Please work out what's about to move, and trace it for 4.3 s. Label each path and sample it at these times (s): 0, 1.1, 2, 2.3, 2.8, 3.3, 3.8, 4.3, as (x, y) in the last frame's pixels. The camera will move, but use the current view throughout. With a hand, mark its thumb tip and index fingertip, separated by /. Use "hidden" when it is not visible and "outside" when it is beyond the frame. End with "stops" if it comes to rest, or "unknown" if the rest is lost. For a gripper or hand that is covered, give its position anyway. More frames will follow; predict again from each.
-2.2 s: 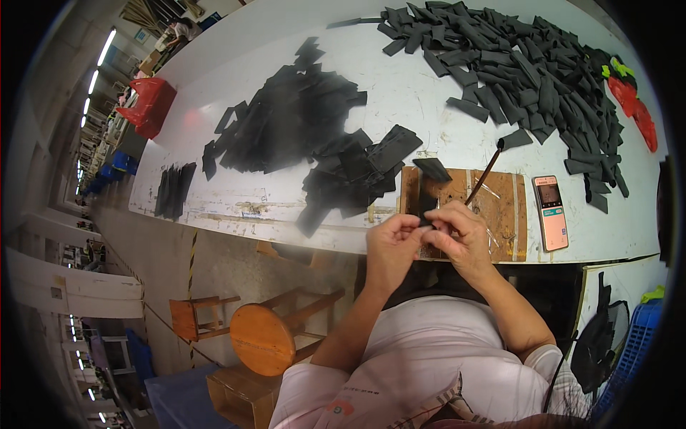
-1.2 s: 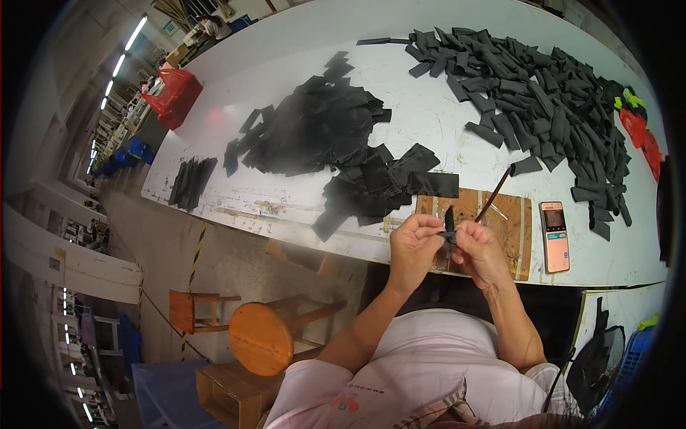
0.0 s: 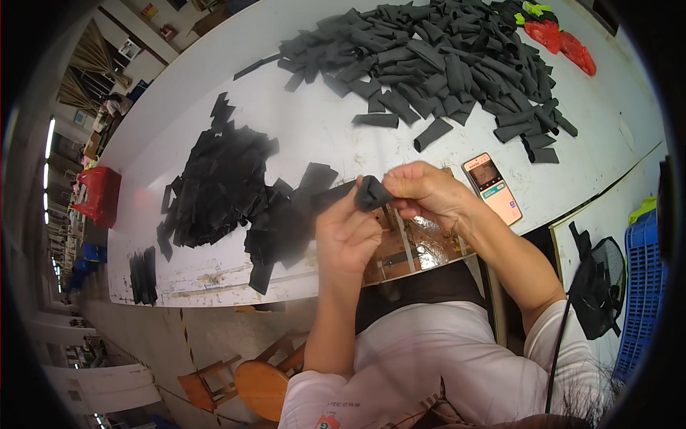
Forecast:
dark gray fabric sleeve: (371, 194) (378, 200) (383, 194) (385, 196) (371, 202) (391, 56) hidden hidden
dark gray fabric sleeve: (332, 196) (332, 196) (332, 196) (332, 196) (332, 196) (351, 192) (359, 228) (381, 256)
left hand: (345, 189)/(353, 175) (367, 200)/(362, 180) (398, 203)/(393, 192) (396, 198)/(394, 185) (337, 200)/(340, 190) (347, 193)/(337, 177) (362, 228)/(349, 223) (373, 272)/(365, 255)
right hand: (381, 177)/(388, 194) (383, 189)/(388, 202) (397, 219)/(398, 211) (393, 217)/(401, 210) (388, 219)/(395, 213) (386, 107)/(397, 121) (385, 258)/(388, 239) (386, 256)/(380, 248)

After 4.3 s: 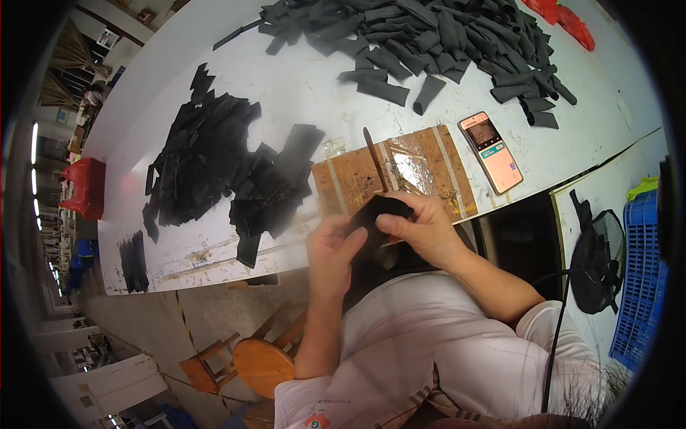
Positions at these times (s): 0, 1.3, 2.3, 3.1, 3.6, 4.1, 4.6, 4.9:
dark gray fabric sleeve: (375, 220) (385, 213) (366, 210) (371, 201) (370, 201) (359, 154) (363, 162) (337, 155)
left hand: (366, 238)/(357, 219) (370, 228)/(369, 224) (366, 218)/(360, 202) (368, 206)/(353, 190) (350, 197)/(351, 137) (336, 158)/(348, 135) (352, 160)/(336, 138) (336, 166)/(332, 153)
right hand: (381, 219)/(374, 211) (394, 243)/(395, 239) (383, 214)/(383, 217) (389, 193)/(388, 202) (386, 155)/(391, 171) (371, 147)/(382, 166) (371, 150)/(379, 171) (381, 167)/(368, 143)

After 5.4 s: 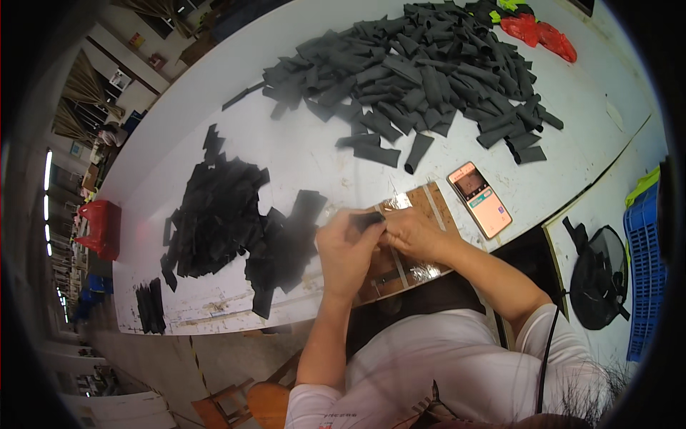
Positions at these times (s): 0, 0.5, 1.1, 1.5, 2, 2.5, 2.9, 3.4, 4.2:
dark gray fabric sleeve: (367, 221) (346, 231) hidden hidden hidden hidden hidden hidden hidden
dark gray fabric sleeve: hidden hidden hidden hidden (298, 218) (359, 279) (373, 275) (365, 283) (360, 281)
dark gray fabric sleeve: (305, 211) (305, 211) (305, 211) (305, 211) (291, 201) (334, 261) (327, 237) (321, 223) (321, 223)
left hand: (380, 226)/(373, 211) (308, 237)/(318, 230) (295, 226)/(284, 219) (300, 216)/(294, 215) (290, 212)/(284, 209) (346, 280)/(335, 278) (320, 250)/(313, 243) (352, 283)/(352, 277) (347, 282)/(346, 276)
right hand: (378, 242)/(379, 233) (367, 240)/(364, 231) (381, 122)/(383, 135) (384, 260)/(387, 265) (375, 282)/(382, 284) (357, 272)/(363, 268) (374, 261)/(370, 258) (373, 277)/(365, 268) (372, 279)/(370, 275)

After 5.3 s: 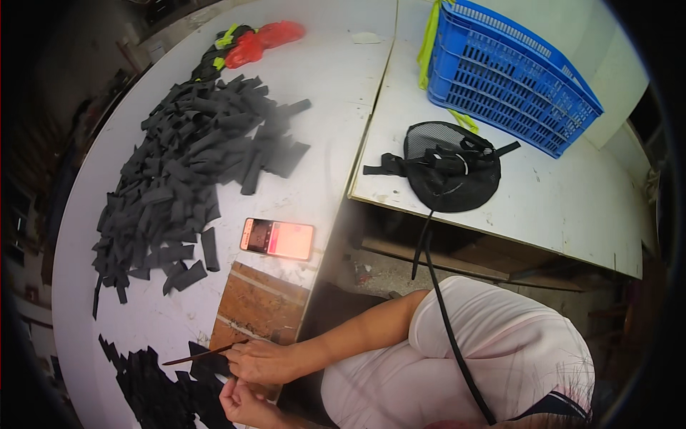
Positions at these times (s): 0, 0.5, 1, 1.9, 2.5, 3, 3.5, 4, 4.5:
dark gray fabric sleeve: (221, 370) (214, 368) (245, 407) (220, 403) (190, 357) (191, 349) (199, 354) (204, 346) (194, 354)
left hand: (233, 374)/(221, 377) (222, 393)/(218, 385) (244, 406)/(230, 386) (198, 411)/(183, 379) (183, 361)/(176, 344) (194, 360)/(187, 352) (196, 362)/(191, 351) (192, 359)/(172, 351) (195, 359)/(189, 350)
right hand: (246, 379)/(244, 370) (236, 381)/(244, 385) (232, 392)/(239, 390) (201, 383)/(214, 379) (185, 345)/(202, 350) (188, 340)/(205, 341) (190, 343)/(205, 343) (210, 336)/(220, 337) (218, 352)/(222, 339)

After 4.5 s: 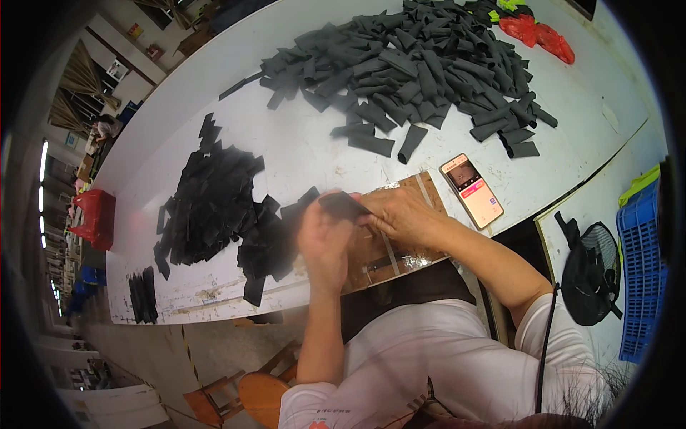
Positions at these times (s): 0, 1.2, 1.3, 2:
dark gray fabric sleeve: (309, 198) (309, 198) (309, 198) (324, 229)
left hand: (346, 213)/(346, 200) (330, 218)/(323, 196) (324, 217)/(317, 196) (328, 240)/(316, 233)
right hand: (363, 224)/(374, 218) (356, 223)/(369, 220) (354, 220)/(370, 217) (370, 267)/(379, 257)

